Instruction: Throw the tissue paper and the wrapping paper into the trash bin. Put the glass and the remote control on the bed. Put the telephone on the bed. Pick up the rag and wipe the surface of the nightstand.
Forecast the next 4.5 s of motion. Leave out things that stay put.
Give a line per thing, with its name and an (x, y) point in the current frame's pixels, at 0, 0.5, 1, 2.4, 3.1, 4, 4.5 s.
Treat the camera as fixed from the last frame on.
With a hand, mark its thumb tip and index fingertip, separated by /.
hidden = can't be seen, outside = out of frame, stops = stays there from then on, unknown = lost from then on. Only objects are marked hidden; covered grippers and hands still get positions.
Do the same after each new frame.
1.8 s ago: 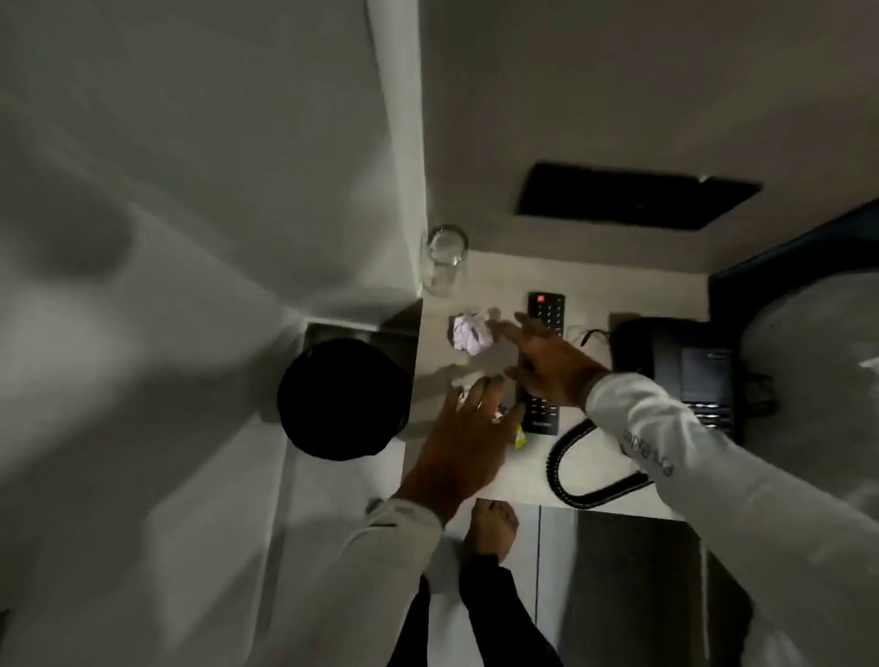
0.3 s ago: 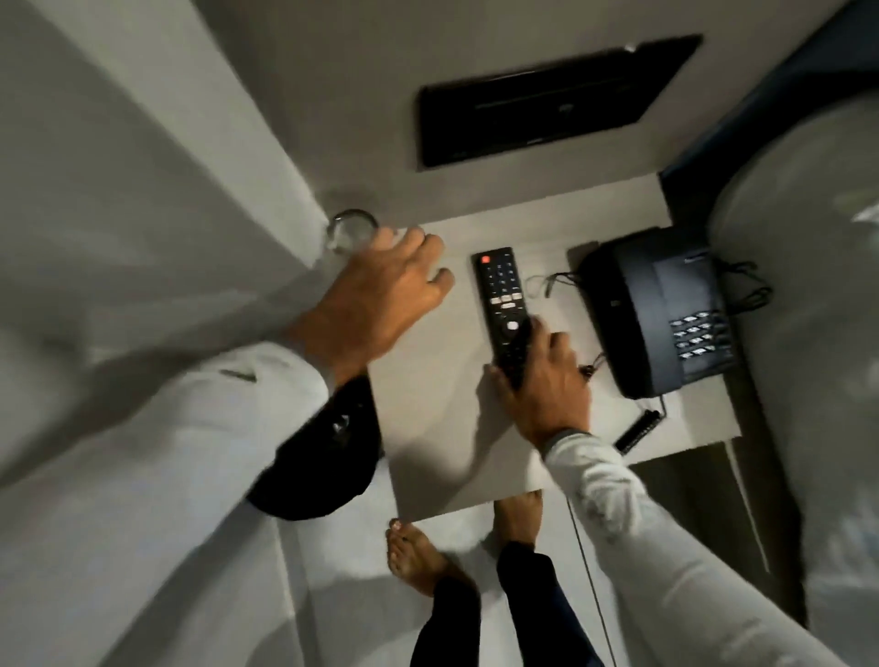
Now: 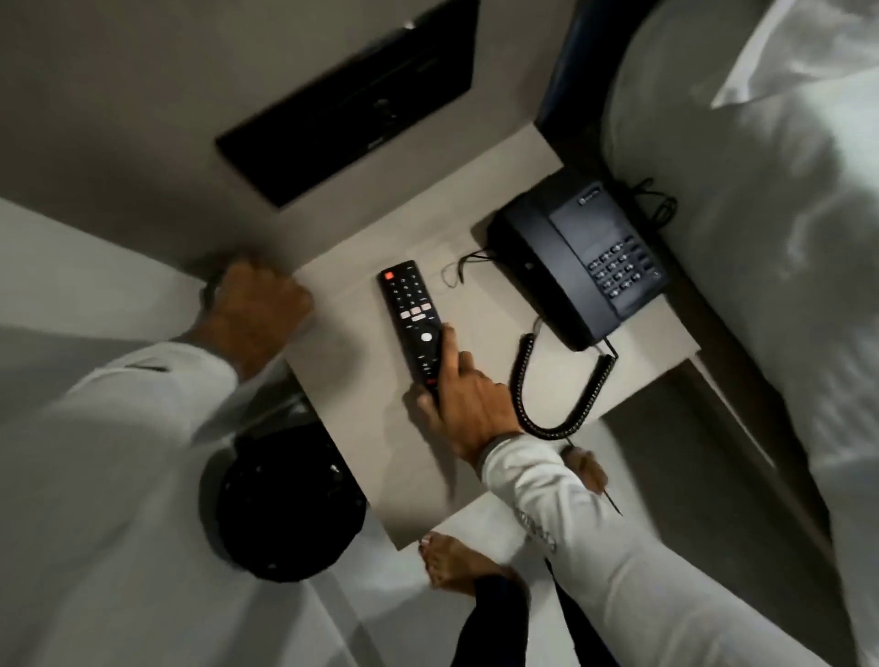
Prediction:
clear drinking glass: (220, 286) (645, 139) outside hidden outside outside hidden
black remote control: (418, 327) outside outside hidden outside hidden hidden
black corded telephone: (577, 257) (577, 257) (577, 257) (555, 294) outside outside outside
left hand: (285, 305)/(288, 301) (669, 203)/(684, 19) outside (573, 297)/(562, 303) outside (758, 328)/(675, 204) unknown
right hand: (423, 383)/(455, 321) (851, 262)/outside outside (625, 274)/(641, 273) outside outside unknown

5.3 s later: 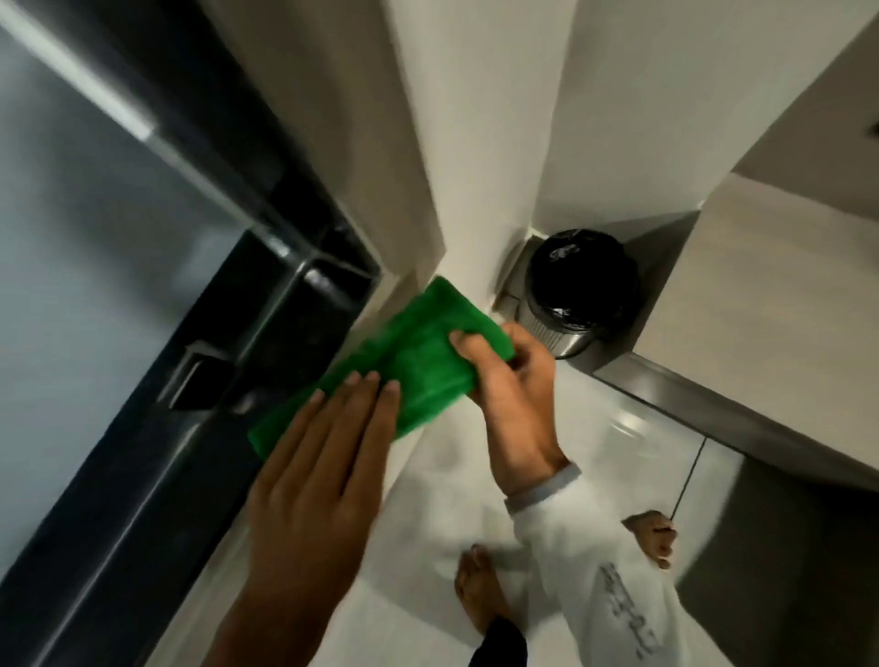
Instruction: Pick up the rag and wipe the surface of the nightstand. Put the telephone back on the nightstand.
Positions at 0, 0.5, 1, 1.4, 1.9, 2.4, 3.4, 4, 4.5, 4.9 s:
green rag: (391, 369) outside outside outside (733, 335) (724, 276) hidden (724, 278) stops
left hand: (359, 426)/(378, 388) outside (848, 442)/(838, 404) (822, 234)/(840, 212) (684, 352)/(668, 349) (659, 348)/(676, 321) outside outside outside (872, 305)/(873, 286)
right hand: (452, 340)/(469, 357) outside outside outside (753, 394)/(748, 363) (737, 268)/(734, 221) outside outside outside outside

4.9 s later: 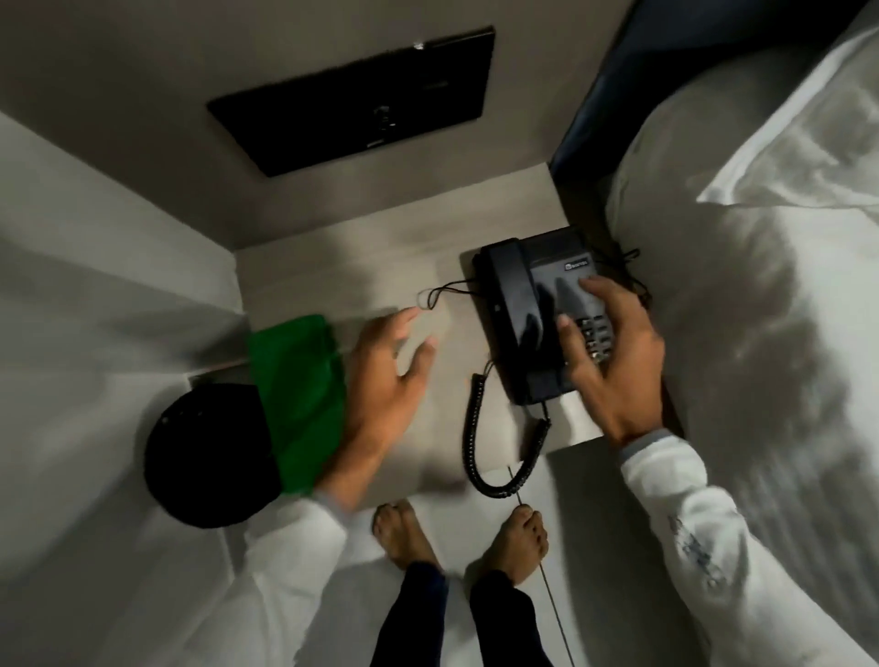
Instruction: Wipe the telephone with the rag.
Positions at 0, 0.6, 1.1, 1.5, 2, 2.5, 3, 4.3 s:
green rag: (298, 399) (298, 405) (321, 367) (473, 366) (532, 275) (535, 282) (578, 398) (597, 397)
left hand: (427, 342)/(418, 314) (283, 418)/(276, 391) (303, 402)/(288, 348) (422, 335)/(431, 324) (483, 343)/(467, 276) (492, 331)/(473, 278) (493, 330)/(474, 273) (538, 311)/(517, 252)
right hand: (563, 319)/(580, 284) (325, 404)/(331, 374) (358, 391)/(353, 339) (462, 373)/(467, 317) (497, 338)/(520, 268) (500, 305)/(515, 250) (563, 430)/(561, 379) (568, 407)/(598, 363)

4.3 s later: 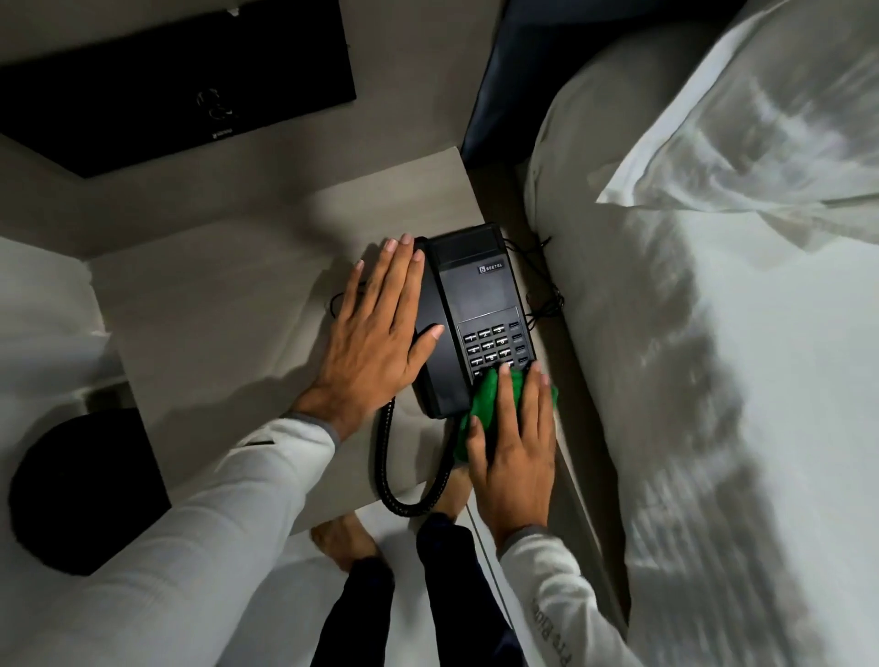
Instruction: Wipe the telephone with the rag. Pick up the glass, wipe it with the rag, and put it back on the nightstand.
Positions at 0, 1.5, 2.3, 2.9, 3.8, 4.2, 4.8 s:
clear drinking glass: hidden hidden outside (589, 492) (267, 452) (314, 450) (261, 492)
green rag: (503, 410) (186, 466) (199, 466) (215, 466) (139, 471) (152, 456) outside
left hand: (438, 318)/(412, 252) (180, 431)/(158, 434) outside (442, 390)/(434, 304) (230, 440)/(186, 406) (232, 430)/(189, 392) (130, 442)/(80, 369)
right hand: (478, 418)/(508, 368) (251, 454)/(300, 433) outside (549, 506)/(574, 399) (255, 426)/(246, 403) (324, 416)/(295, 403) (265, 426)/(228, 431)

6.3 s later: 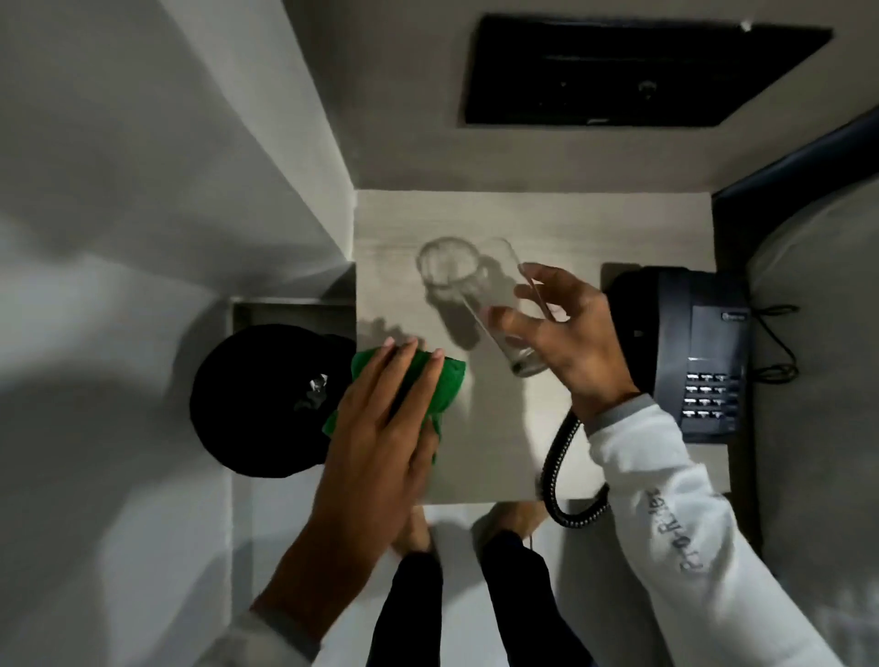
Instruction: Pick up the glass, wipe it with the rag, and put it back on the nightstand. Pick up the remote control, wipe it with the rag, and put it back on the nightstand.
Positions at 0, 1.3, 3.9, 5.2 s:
clear drinking glass: (504, 308) (373, 196) stops
black remote control: hidden hidden (631, 312) (564, 339)
green rag: (401, 392) (404, 397) (768, 553) (623, 490)
left hand: (422, 422)/(431, 362) (444, 417)/(427, 363) (667, 523)/(739, 421) (619, 542)/(646, 449)
right hand: (484, 313)/(514, 275) (471, 300)/(522, 227) (635, 287)/(597, 261) (582, 318)/(538, 303)

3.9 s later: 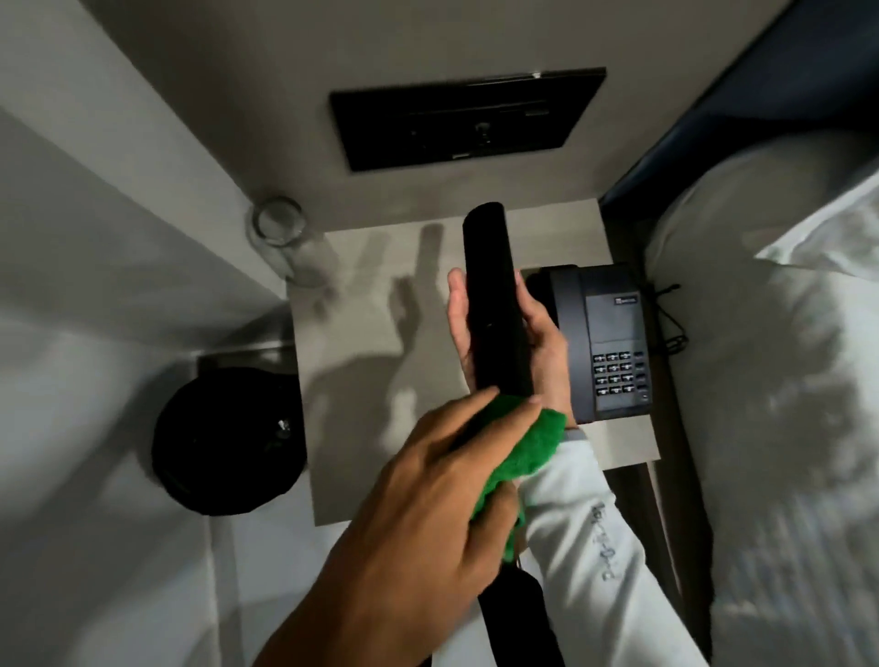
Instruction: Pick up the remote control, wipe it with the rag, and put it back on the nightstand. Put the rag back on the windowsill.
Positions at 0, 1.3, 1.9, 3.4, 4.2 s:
black remote control: (496, 305) (462, 339) (446, 308) hidden hidden
green rag: (511, 454) (470, 452) (393, 469) hidden hidden
left hand: (509, 466)/(546, 374) (487, 494)/(520, 417) (407, 498)/(414, 424) unknown
right hand: (504, 285)/(483, 268) (479, 319)/(448, 312) (434, 346)/(481, 302) unknown

